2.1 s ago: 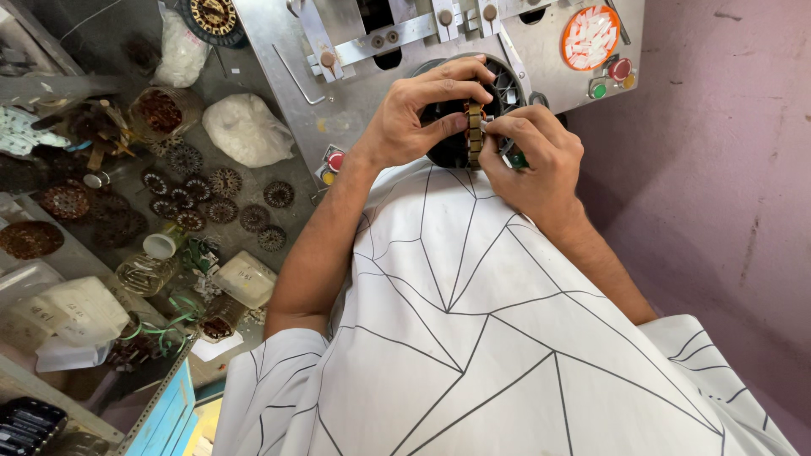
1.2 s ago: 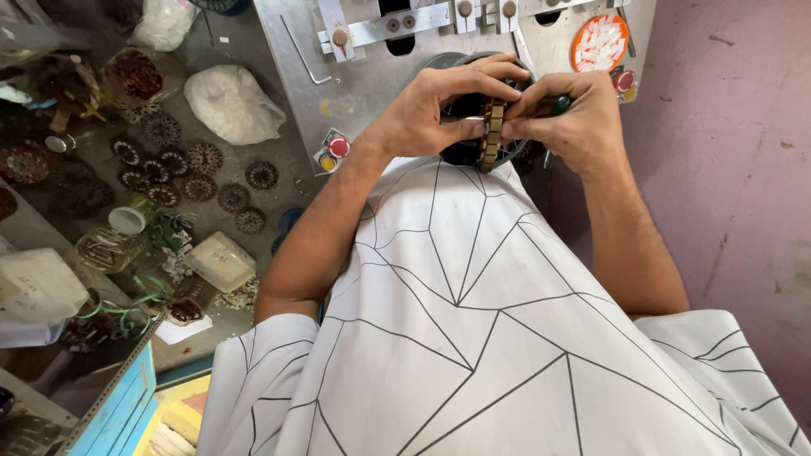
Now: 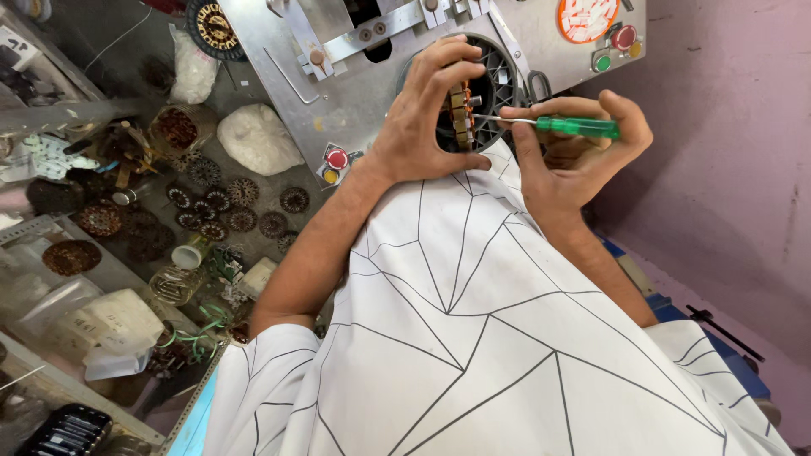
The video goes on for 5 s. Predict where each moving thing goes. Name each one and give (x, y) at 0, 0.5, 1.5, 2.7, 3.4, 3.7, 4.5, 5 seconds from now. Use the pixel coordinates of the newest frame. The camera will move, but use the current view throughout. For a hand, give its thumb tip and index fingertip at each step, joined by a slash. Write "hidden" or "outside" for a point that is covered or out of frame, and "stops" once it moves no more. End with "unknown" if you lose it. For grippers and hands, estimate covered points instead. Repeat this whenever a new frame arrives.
green-handled screwdriver: (551, 124) (517, 154) (540, 125) (530, 111) (540, 119) (544, 129) (549, 130) (546, 139)
left hand: (490, 163)/(475, 72) (455, 123)/(476, 84) (458, 121)/(469, 96) (442, 111)/(462, 80) (473, 118)/(462, 87) (410, 56)/(384, 30) outside outside
right hand: (519, 122)/(597, 102) (495, 145)/(543, 157) (508, 118)/(578, 108) (502, 99)/(503, 86) (504, 101)/(506, 96) (505, 102)/(509, 100) (511, 100)/(514, 99) (508, 112)/(509, 108)

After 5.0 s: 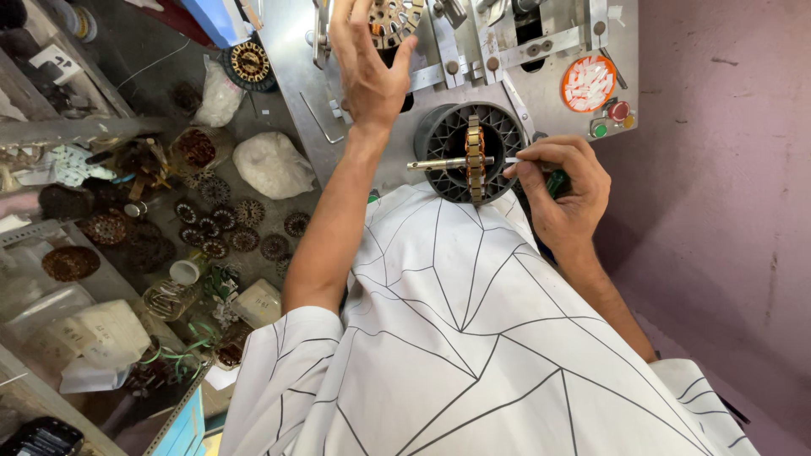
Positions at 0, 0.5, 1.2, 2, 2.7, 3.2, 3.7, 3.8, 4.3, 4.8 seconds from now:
copper-wound stator with steel shaft: (475, 160) (475, 160) (475, 160) (476, 169) (475, 171) (470, 176) (473, 176) (473, 175) (474, 157) (476, 155)
green-handled screwdriver: (555, 184) (539, 196) (532, 188) (516, 195) (516, 178) (528, 157) (530, 167) (525, 166) (578, 137) (540, 185)
small white insulation strip: (512, 161) (494, 172) (496, 172) (487, 168) hidden hidden hidden hidden hidden hidden
left hand: (414, 37)/(371, 1) (490, 177)/(484, 164) (486, 176)/(482, 165) (474, 176)/(484, 149) (473, 172)/(484, 148) (467, 182)/(485, 149) (463, 178)/(483, 156) (464, 177)/(480, 153) (486, 208)/(499, 114) (466, 171)/(490, 120)
right hand: (522, 157)/(524, 154) (500, 175)/(509, 168) (505, 170)/(512, 164) (493, 173)/(497, 167) (492, 169)/(495, 161) (490, 174)/(493, 159) (489, 177)/(495, 159) (491, 171)/(497, 158) (591, 128)/(622, 110) (511, 178)/(578, 178)

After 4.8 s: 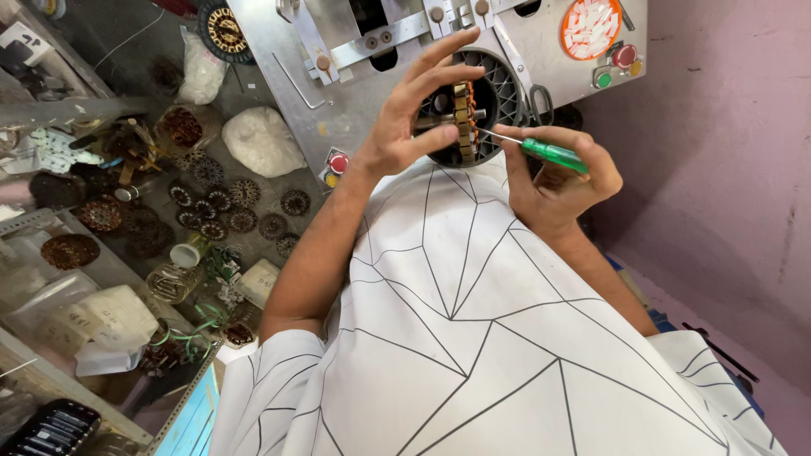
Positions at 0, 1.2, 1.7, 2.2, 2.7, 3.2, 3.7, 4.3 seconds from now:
copper-wound stator with steel shaft: (465, 119) (468, 126) (473, 122) (477, 119) (475, 119) (474, 135) (474, 135) (466, 126)
green-handled screwdriver: (536, 148) (541, 96) (601, 91) (617, 44) (616, 43) (581, 122) (536, 150) (527, 153)
small white insulation strip: hidden hidden hidden hidden hidden (514, 105) (487, 140) (483, 129)
left hand: (455, 138)/(478, 77) (465, 128)/(477, 102) (469, 131)/(486, 93) (462, 121)/(480, 76) (459, 119)/(479, 77) (502, 119)/(499, 98) (474, 140)/(478, 132) (447, 139)/(473, 88)
right hand: (505, 142)/(578, 137) (507, 100)/(560, 70) (566, 82)/(616, 72) (598, 44)/(612, 28) (605, 38)/(610, 32) (529, 107)/(536, 95) (493, 133)/(497, 123) (489, 135)/(496, 124)

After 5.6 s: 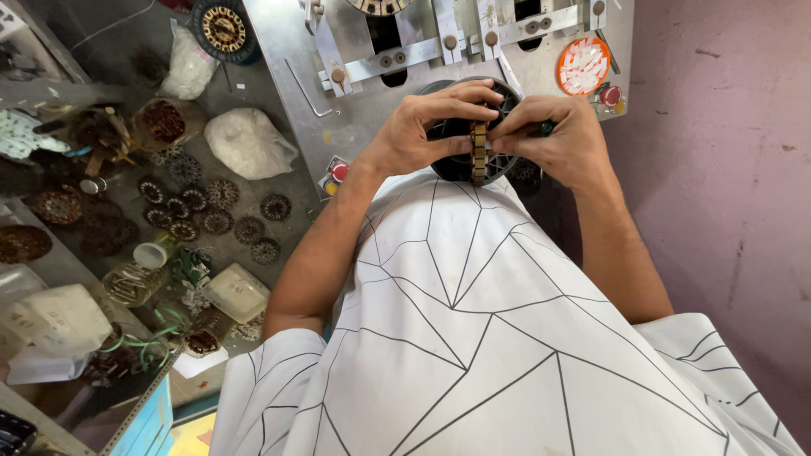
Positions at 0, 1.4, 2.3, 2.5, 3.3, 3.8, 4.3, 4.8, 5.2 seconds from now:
green-handled screwdriver: (546, 129) (567, 132) (522, 152) (560, 151) (608, 123) (594, 130) (577, 137) (556, 146) (557, 144)
left hand: (475, 150)/(492, 117) (491, 178)/(506, 79) (475, 149)/(488, 118) (472, 144)/(492, 114) (471, 137)/(491, 110) (463, 123)/(485, 100) (468, 124)/(487, 102) (509, 130)/(509, 114) (497, 130)/(494, 121)
right hand: (498, 147)/(498, 131) (548, 131)/(610, 111) (503, 152)/(537, 166) (527, 141)/(583, 146) (600, 90)/(605, 82) (554, 98)/(558, 92) (552, 103)/(556, 95) (518, 140)/(524, 129) (511, 131)/(520, 118)

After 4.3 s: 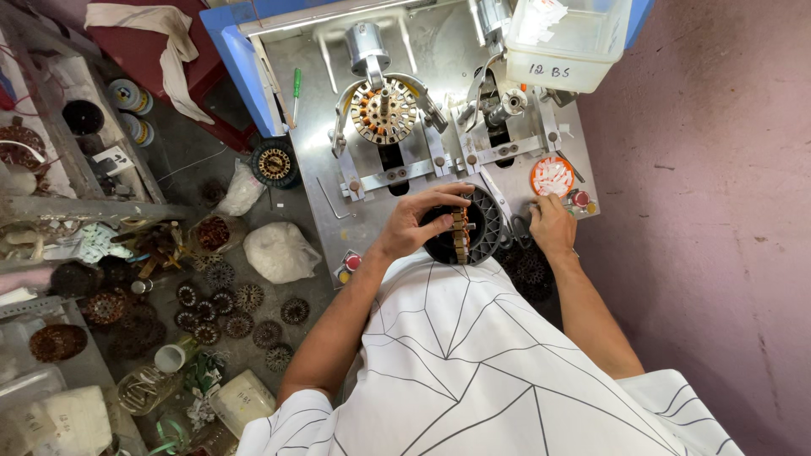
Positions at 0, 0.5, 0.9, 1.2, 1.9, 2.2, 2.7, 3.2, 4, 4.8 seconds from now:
green-handled screwdriver: (540, 229) (520, 234) (519, 232) (509, 236) (518, 230) (516, 231) (515, 237) (537, 228) (498, 242) (498, 242)
partly wound round stator: (384, 110) (384, 110) (384, 110) (384, 110) (384, 110) (391, 129) (389, 129) (389, 119) hidden hidden
small white insulation strip: hidden (486, 218) (477, 218) (475, 228) (485, 218) (482, 221) (480, 229) (504, 212) (471, 225) (471, 223)
left hand: (453, 220)/(466, 204) (481, 222)/(480, 211) (472, 222)/(469, 216) (470, 231)/(469, 226) (418, 171)/(389, 133) (414, 164)/(384, 118) (407, 157)/(378, 117) (370, 231)/(357, 214) (453, 228)/(469, 204) (459, 227)/(467, 203)
right hand: (532, 207)/(534, 201) (491, 230)/(494, 221) (484, 223)/(488, 214) (482, 227)/(485, 221) (491, 218)/(492, 214) (491, 222)/(492, 218) (490, 228)/(490, 225) (513, 213)/(515, 209) (477, 230)/(481, 223) (473, 228)/(480, 223)

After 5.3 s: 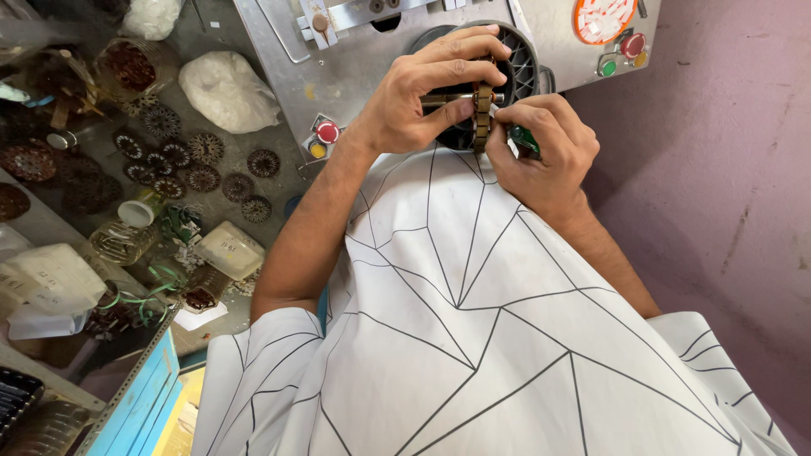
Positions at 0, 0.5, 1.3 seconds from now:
green-handled screwdriver: (523, 142) (543, 116) (547, 100)
left hand: (476, 112)/(493, 81) (477, 113)/(492, 82) (466, 126)/(494, 87)

